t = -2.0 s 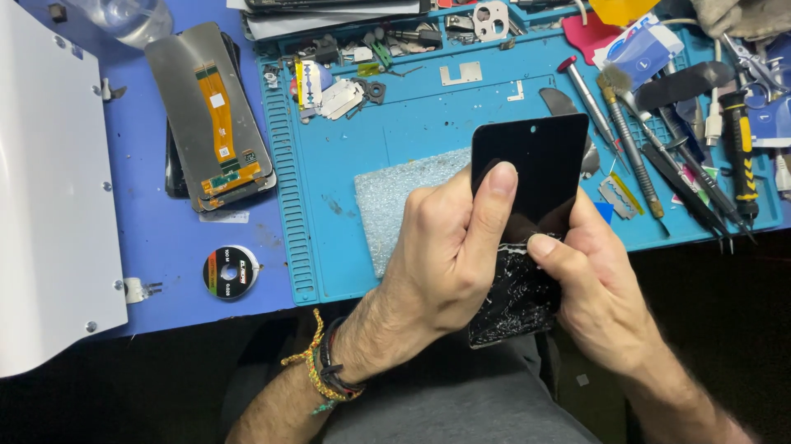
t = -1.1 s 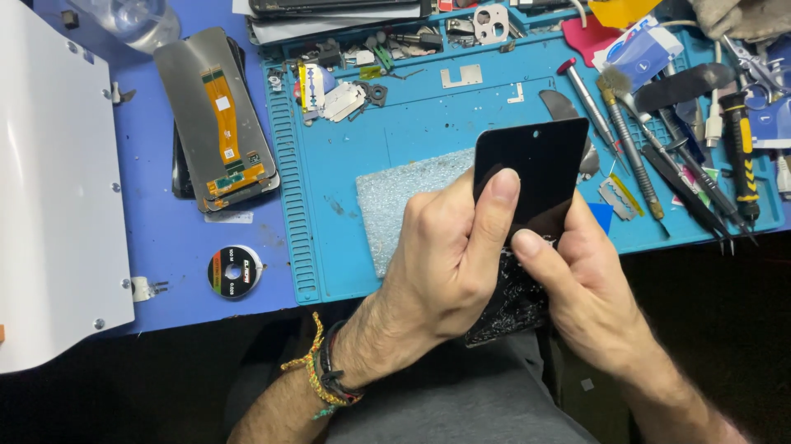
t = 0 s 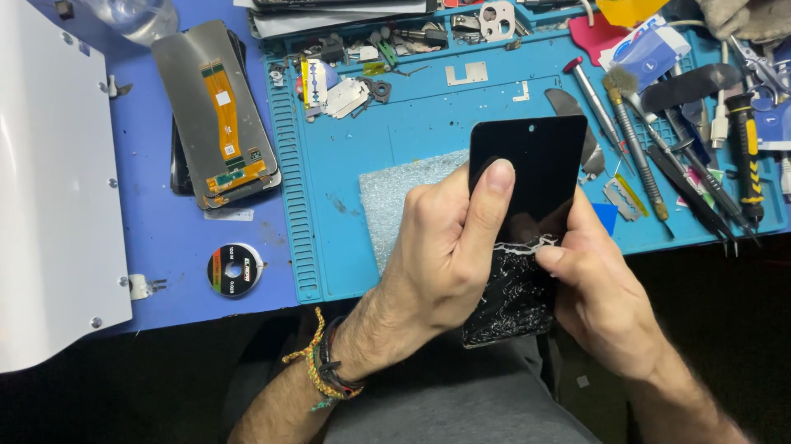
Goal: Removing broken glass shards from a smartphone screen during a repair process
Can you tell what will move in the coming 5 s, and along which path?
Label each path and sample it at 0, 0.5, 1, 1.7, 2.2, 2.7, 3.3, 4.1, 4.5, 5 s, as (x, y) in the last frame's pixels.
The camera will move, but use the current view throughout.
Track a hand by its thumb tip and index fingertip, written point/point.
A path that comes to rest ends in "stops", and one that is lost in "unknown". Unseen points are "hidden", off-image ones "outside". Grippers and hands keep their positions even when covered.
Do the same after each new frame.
black smartphone screen panel: (517, 231) (512, 232) (512, 234) (499, 235) (500, 239) (502, 241) (504, 244) (507, 240) stops
left hand: (501, 176)/(478, 227) (496, 173)/(474, 225) (496, 172)/(474, 226) (477, 161)/(447, 215) (486, 171)/(453, 227) (487, 172)/(464, 227) (487, 175)/(461, 231) (494, 171)/(464, 226) (495, 169)/(466, 223) (493, 166)/(461, 220)
right hand: (542, 244)/(509, 167) (538, 248)/(500, 175) (535, 244)/(501, 173) (563, 220)/(509, 214) (532, 245)/(497, 223) (527, 245)/(488, 194) (536, 249)/(496, 194) (536, 251)/(500, 200) (529, 245)/(494, 210) (527, 244)/(502, 237)

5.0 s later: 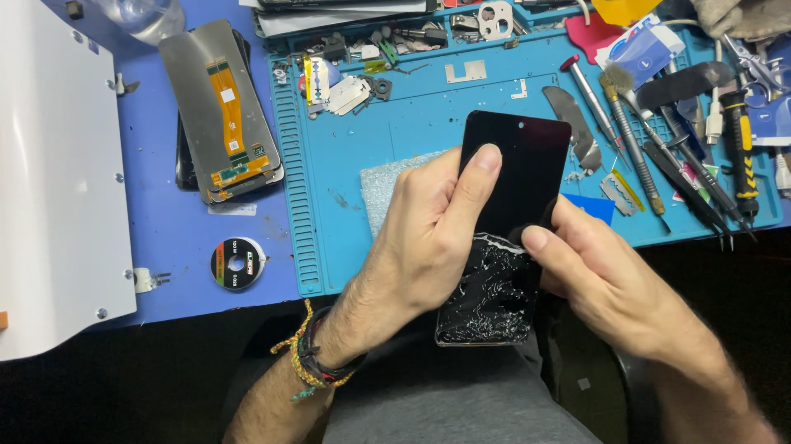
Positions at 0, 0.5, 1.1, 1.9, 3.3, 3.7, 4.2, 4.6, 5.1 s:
left hand: (492, 155)/(461, 209) (490, 158)/(461, 212) (485, 153)/(454, 208) (473, 168)/(484, 174) (474, 180)/(449, 227) (476, 175)/(458, 220) (469, 170)/(464, 205) (470, 172)/(458, 212) (474, 178)/(461, 216)
right hand: (526, 236)/(502, 230) (539, 242)/(496, 207) (551, 243)/(507, 240) (540, 210)/(510, 235) (541, 232)/(553, 272) (535, 223)/(543, 270) (538, 227)/(551, 276) (546, 228)/(567, 271) (539, 230)/(507, 254)

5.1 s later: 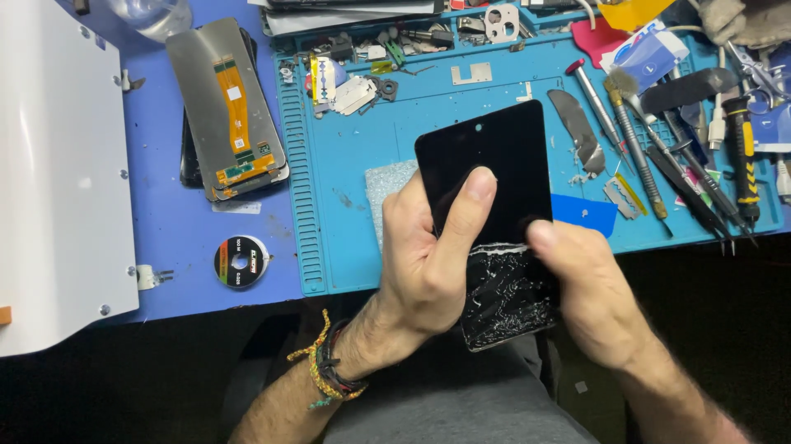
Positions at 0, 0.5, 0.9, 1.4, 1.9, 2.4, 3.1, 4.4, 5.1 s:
black smartphone screen panel: (498, 232) (501, 232) (499, 228) (544, 214) (556, 216) (555, 217) (549, 225) (555, 225) (548, 232)
left hand: (483, 178)/(469, 217) (490, 177)/(478, 214) (497, 167)/(503, 185) (541, 211)/(523, 211) (526, 225)/(506, 221) (532, 227)/(523, 207) (525, 229)/(508, 216) (543, 238)/(501, 214) (509, 243)/(497, 227)
right hand: (544, 232)/(512, 255) (540, 235)/(516, 267) (562, 243)/(536, 276) (589, 200)/(562, 240) (601, 204)/(580, 242) (604, 200)/(589, 245) (590, 197)/(586, 249) (603, 196)/(585, 242) (597, 191)/(594, 246)

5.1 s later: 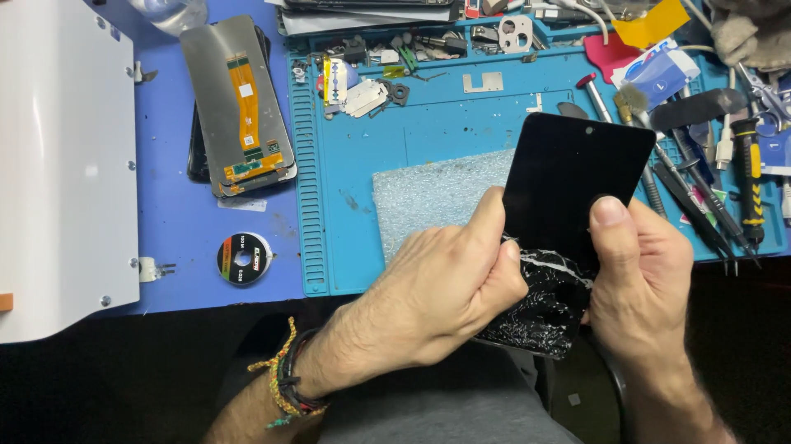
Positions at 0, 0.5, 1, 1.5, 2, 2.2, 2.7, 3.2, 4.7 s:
black smartphone screen panel: (555, 241) (559, 235) (546, 238) (551, 237) (556, 230) (558, 233) (566, 228) (564, 237) (581, 234)
left hand: (516, 250)/(504, 233) (522, 250)/(502, 232) (512, 237)/(490, 239) (510, 238)/(486, 245) (532, 234)/(486, 248) (516, 235)/(491, 246) (531, 228)/(488, 249) (543, 234)/(492, 240) (513, 229)/(495, 243)
right hand: (606, 202)/(600, 257) (610, 199)/(608, 255) (590, 194)/(596, 250) (596, 192)/(603, 250) (607, 189)/(599, 249) (608, 191)/(604, 257) (616, 193)/(618, 252) (617, 195)/(609, 248) (640, 195)/(661, 260)

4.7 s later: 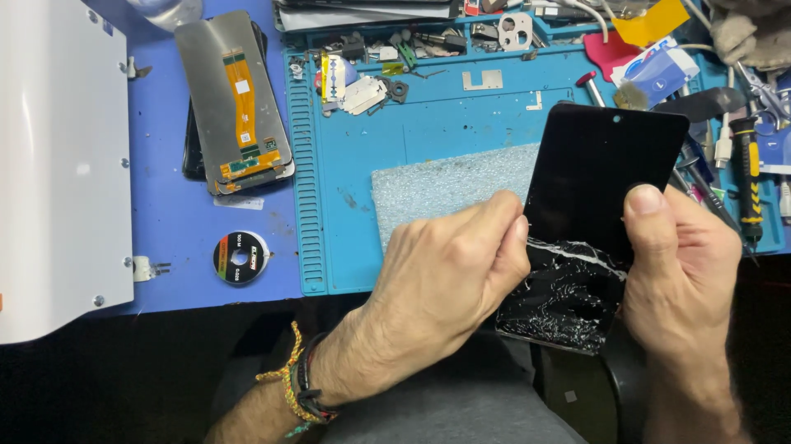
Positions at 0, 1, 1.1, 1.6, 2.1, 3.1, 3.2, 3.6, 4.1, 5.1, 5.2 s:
black smartphone screen panel: (585, 233) (578, 239) (578, 245) (611, 254) (752, 263) (679, 235) (661, 230) (652, 237) (688, 245) (635, 223) (654, 215)
left hand: (517, 227)/(499, 242) (512, 227)/(493, 242) (511, 228)/(491, 245) (521, 248)/(509, 264) (569, 212)/(570, 221) (663, 229)/(619, 223) (638, 218)/(592, 225) (566, 202)/(554, 216) (590, 182)/(586, 193) (556, 229)/(563, 228) (567, 224)/(561, 238)
right hand: (644, 194)/(664, 259) (636, 203)/(639, 259) (634, 205)/(630, 257) (674, 212)/(684, 274) outside/(780, 227) (735, 206)/(728, 272) (717, 207)/(699, 270) (725, 208)/(712, 262) (759, 219)/(747, 277) (725, 202)/(706, 271) (736, 202)/(710, 269)

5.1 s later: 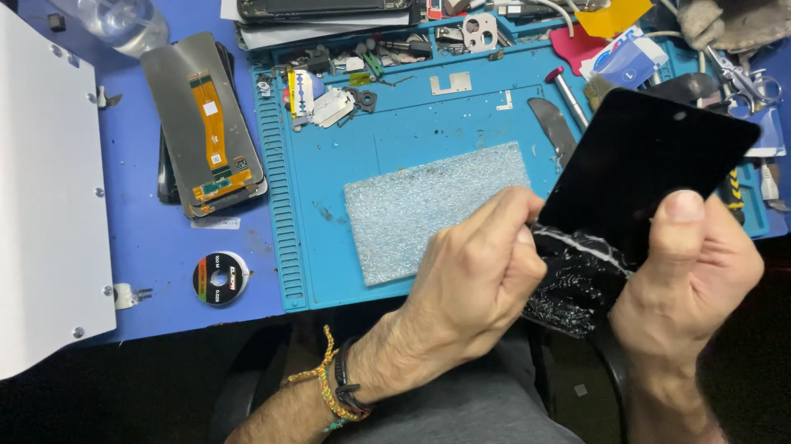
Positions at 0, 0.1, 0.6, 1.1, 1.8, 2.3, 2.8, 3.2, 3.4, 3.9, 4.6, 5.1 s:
black smartphone screen panel: (602, 222) (619, 213) (599, 222) (588, 200) (589, 202) (539, 212) (552, 213) (557, 204) (564, 208) (567, 209) (581, 201) (585, 199)
left hand: (523, 234)/(531, 232) (528, 230)/(528, 242) (530, 238)/(526, 248) (537, 204)/(517, 231) (553, 215)/(528, 227) (519, 204)/(545, 180) (522, 211)/(549, 201) (536, 204)/(536, 225) (526, 228)/(556, 189) (517, 233)/(518, 240) (534, 220)/(506, 242) (508, 204)/(522, 191)
right hand: (689, 195)/(679, 266) (700, 195)/(684, 263) (678, 202)/(667, 271) (604, 215)/(591, 243) (597, 209)/(589, 235) (547, 202)/(525, 186) (562, 198)/(542, 212) (567, 199)/(542, 207) (575, 197)/(568, 231) (584, 196)/(586, 237) (600, 192)/(619, 249) (608, 192)/(628, 248)

